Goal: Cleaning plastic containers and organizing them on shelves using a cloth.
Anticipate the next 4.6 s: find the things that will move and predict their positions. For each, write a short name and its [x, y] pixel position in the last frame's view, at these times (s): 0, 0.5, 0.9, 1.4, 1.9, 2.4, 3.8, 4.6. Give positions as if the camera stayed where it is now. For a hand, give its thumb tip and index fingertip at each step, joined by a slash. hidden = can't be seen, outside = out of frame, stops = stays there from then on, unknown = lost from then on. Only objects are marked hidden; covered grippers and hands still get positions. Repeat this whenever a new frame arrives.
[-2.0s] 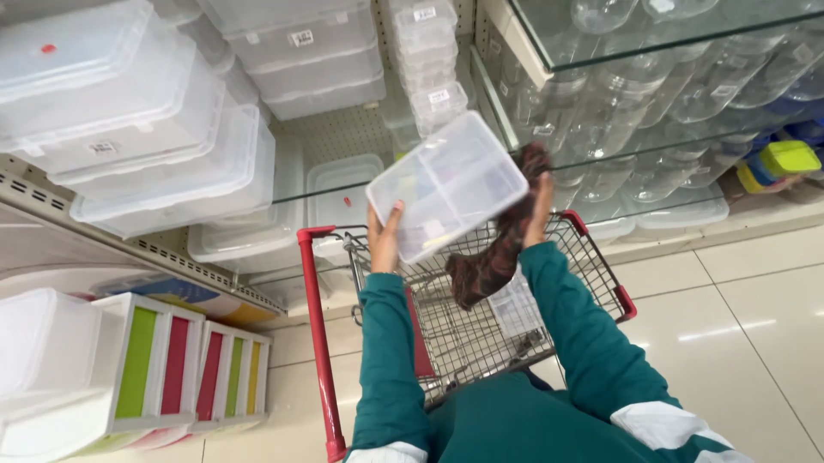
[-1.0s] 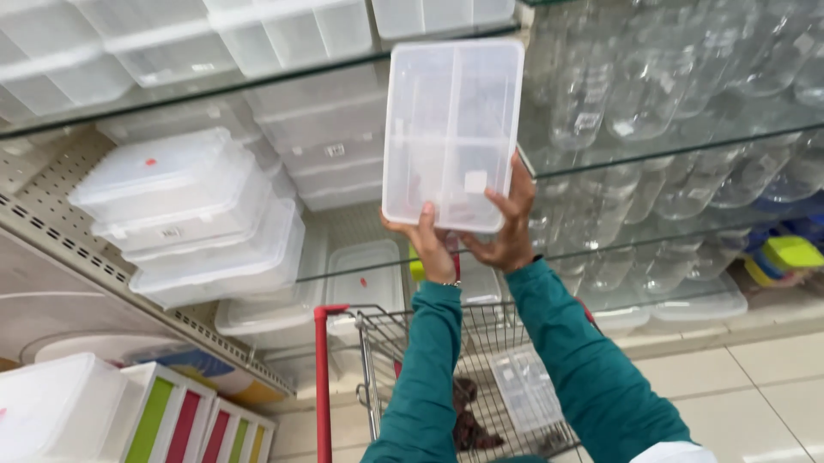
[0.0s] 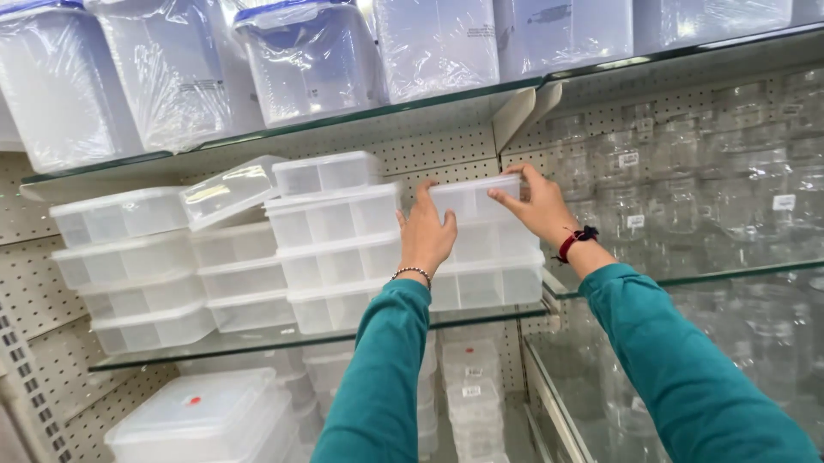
clear divided plastic container: [474, 201] [458, 184] [453, 192] [453, 192] hidden hidden hidden hidden
left hand: [451, 211]/[429, 179] [427, 194]/[424, 173] [440, 202]/[432, 174] [467, 422]/[457, 392] outside outside outside outside
right hand: [491, 191]/[509, 171] [483, 187]/[485, 168] [496, 176]/[517, 150] [482, 401]/[493, 370] outside outside outside outside

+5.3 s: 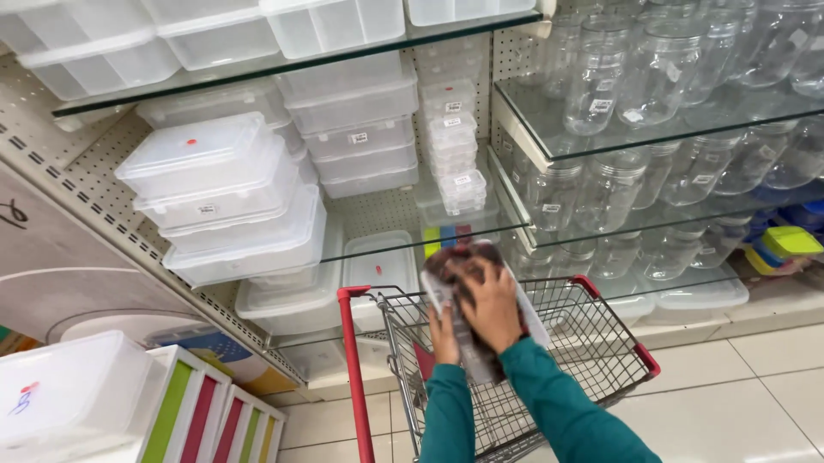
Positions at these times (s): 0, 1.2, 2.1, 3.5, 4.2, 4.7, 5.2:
dark red-brown patterned cloth: [461, 286] [518, 304] [477, 305] [514, 309] [537, 306] [515, 282] [463, 316]
clear divided plastic container: [482, 311] [458, 291] [451, 289] [462, 295] [454, 306] [452, 267] [451, 280]
left hand: [445, 307]/[432, 303] [425, 283]/[407, 270] [419, 269]/[450, 265] [455, 334]/[433, 283] [416, 294]/[394, 278] [400, 296]/[398, 288] [423, 297]/[429, 290]
right hand: [457, 300]/[447, 268] [510, 255]/[512, 240] [476, 337]/[465, 287] [513, 240]/[510, 241] [517, 285]/[522, 236] [474, 298]/[486, 266] [458, 357]/[443, 302]

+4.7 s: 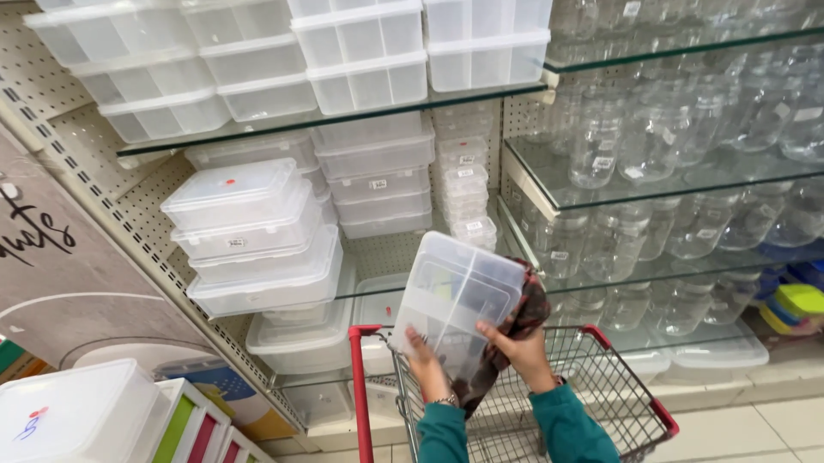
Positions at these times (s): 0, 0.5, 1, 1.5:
dark red-brown patterned cloth: [518, 324] [467, 352] [484, 349] [465, 327]
clear divided plastic container: [457, 304] [455, 318] [480, 322] [479, 319]
left hand: [407, 335]/[406, 330] [429, 337]/[436, 333] [447, 351]/[452, 330] [446, 355]/[449, 328]
right hand: [478, 339]/[490, 309] [462, 394]/[448, 338] [456, 339]/[440, 302] [462, 357]/[444, 301]

